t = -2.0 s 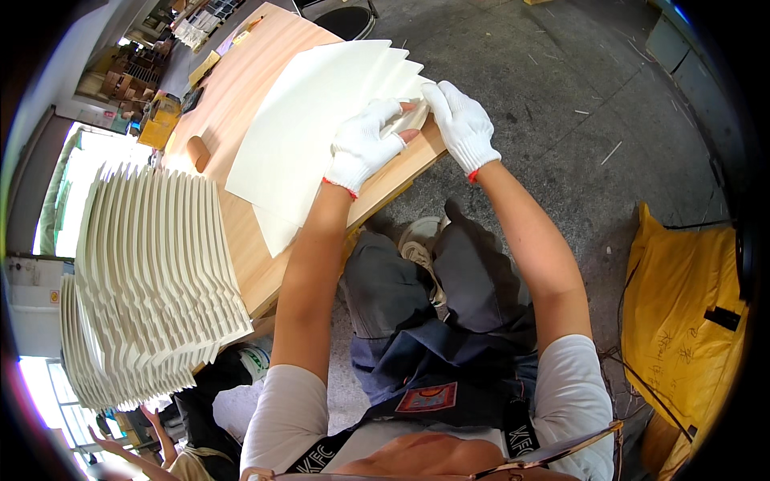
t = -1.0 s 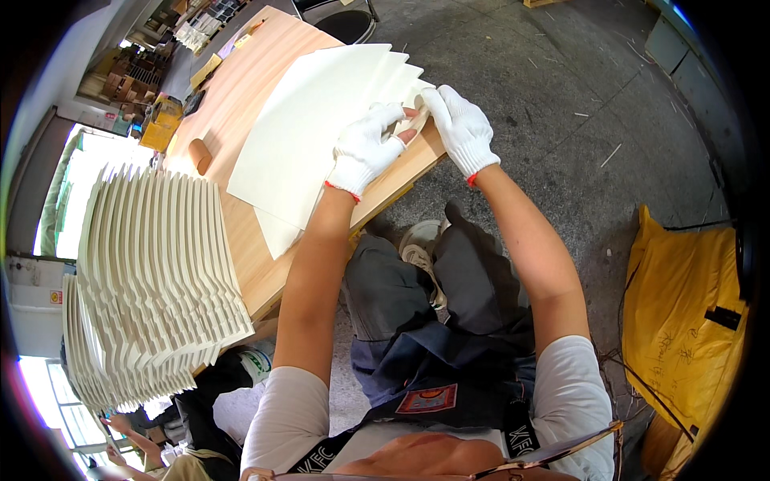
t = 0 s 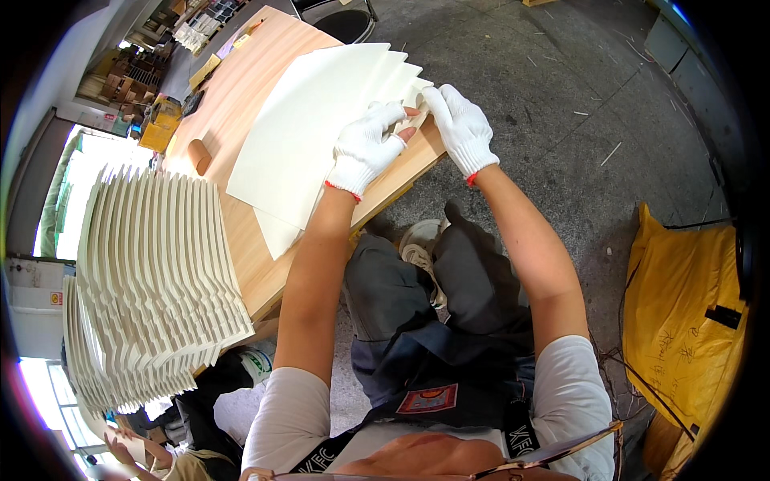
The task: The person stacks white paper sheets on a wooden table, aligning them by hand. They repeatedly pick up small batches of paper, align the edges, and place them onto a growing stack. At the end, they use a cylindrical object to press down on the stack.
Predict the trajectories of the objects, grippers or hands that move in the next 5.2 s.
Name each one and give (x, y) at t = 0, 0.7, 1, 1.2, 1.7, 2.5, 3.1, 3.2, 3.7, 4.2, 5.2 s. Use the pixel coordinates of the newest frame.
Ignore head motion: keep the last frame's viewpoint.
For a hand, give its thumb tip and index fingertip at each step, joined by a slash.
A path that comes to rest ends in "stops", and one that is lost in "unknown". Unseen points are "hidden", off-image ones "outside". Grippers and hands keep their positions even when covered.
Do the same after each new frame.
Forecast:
fanned batch of white paper sheets: (322, 125) (323, 126) (323, 126) (323, 126) (323, 126) (311, 135) (293, 138) (303, 141) (350, 184) (366, 166) (76, 305)
left hand: (411, 133)/(411, 115) (402, 130)/(409, 106) (399, 127)/(409, 107) (404, 129)/(407, 110) (411, 131)/(408, 110) (434, 194)/(434, 161) (379, 226)/(360, 193) (379, 228)/(359, 192) (284, 262)/(302, 235) (302, 217)/(304, 198) (83, 339)/(89, 325)
right hand: (428, 95)/(433, 104) (434, 110)/(448, 110) (420, 107)/(429, 100) (425, 98)/(428, 97) (427, 97)/(433, 100) (415, 63)/(410, 74) (354, 132)/(357, 130) (365, 130)/(371, 120) (461, 156)/(452, 156) (407, 238)/(402, 219) (74, 255)/(89, 256)

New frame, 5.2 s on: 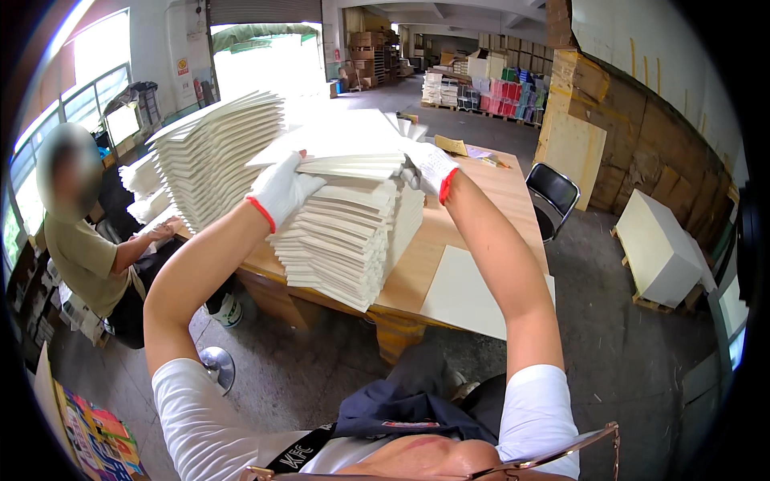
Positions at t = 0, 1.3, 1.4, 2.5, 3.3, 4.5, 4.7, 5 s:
brown glasses case: (420, 192) (420, 192) (420, 192) (420, 192) (420, 192) (415, 187) (426, 184) (506, 192)
thin-framed eyeglasses: hidden hidden hidden (576, 358) (532, 325) (575, 376) (574, 371) (585, 316)
left hand: (302, 150)/(309, 153) (387, 318)/(389, 276) (401, 328)/(411, 292) (381, 375)/(419, 352) (502, 307)/(513, 315) (415, 199)/(401, 191) (424, 189)/(410, 193) (489, 200)/(500, 202)
right hand: (387, 140)/(387, 155) (525, 271)/(529, 267) (536, 284)/(543, 279) (599, 370)/(599, 340) (566, 316)/(558, 334) (564, 382)/(571, 373) (565, 372)/(572, 365) (568, 323)/(578, 313)

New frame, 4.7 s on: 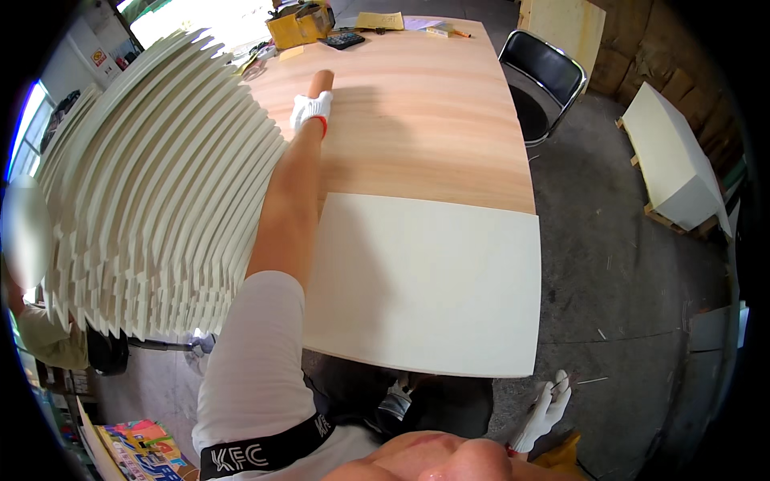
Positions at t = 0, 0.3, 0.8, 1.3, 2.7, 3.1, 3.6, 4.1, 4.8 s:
brown glasses case: (320, 88) (435, 80) outside (353, 460) (301, 458) (323, 460) (300, 462) (320, 222) hidden
thin-framed eyeglasses: (563, 385) (590, 359) (486, 427) (398, 407) (355, 400) (372, 401) hidden hidden hidden
left hand: (326, 94)/(310, 103) (413, 96)/(438, 95) (417, 430)/(445, 387) (380, 387)/(406, 359) (358, 391)/(388, 368) (373, 386)/(391, 367) (323, 394)/(378, 350) (326, 309)/(311, 266) (320, 317)/(309, 283)
right hand: (550, 386)/(563, 372) (554, 372)/(579, 345) (455, 444)/(483, 398) (378, 431)/(426, 389) (367, 421)/(373, 395) (386, 418)/(396, 403) (450, 420)/(454, 403) (471, 210)/(462, 207) (345, 135)/(351, 143)

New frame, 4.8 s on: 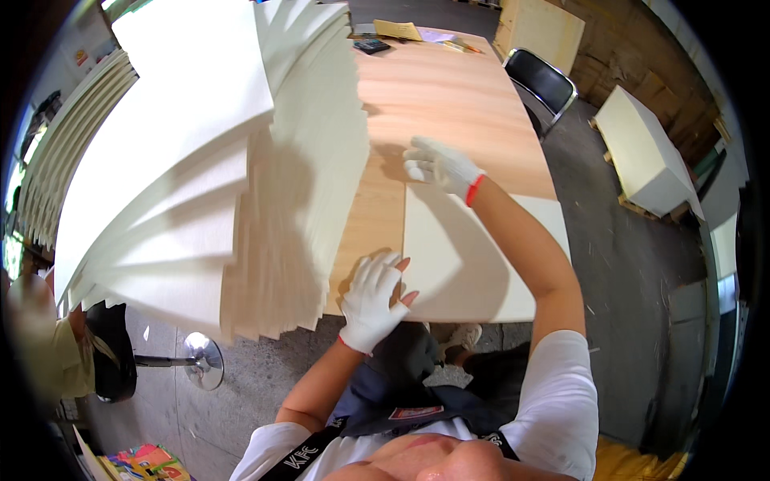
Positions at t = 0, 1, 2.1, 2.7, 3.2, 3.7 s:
left hand: (411, 296)/(406, 264) (441, 390)/(453, 380) (437, 427)/(433, 421) (445, 416)/(440, 412) outside outside
right hand: (419, 136)/(412, 142) (511, 397)/(513, 383) (473, 421)/(479, 419) (468, 416)/(473, 416) (473, 417)/(477, 414) (434, 418)/(435, 414)

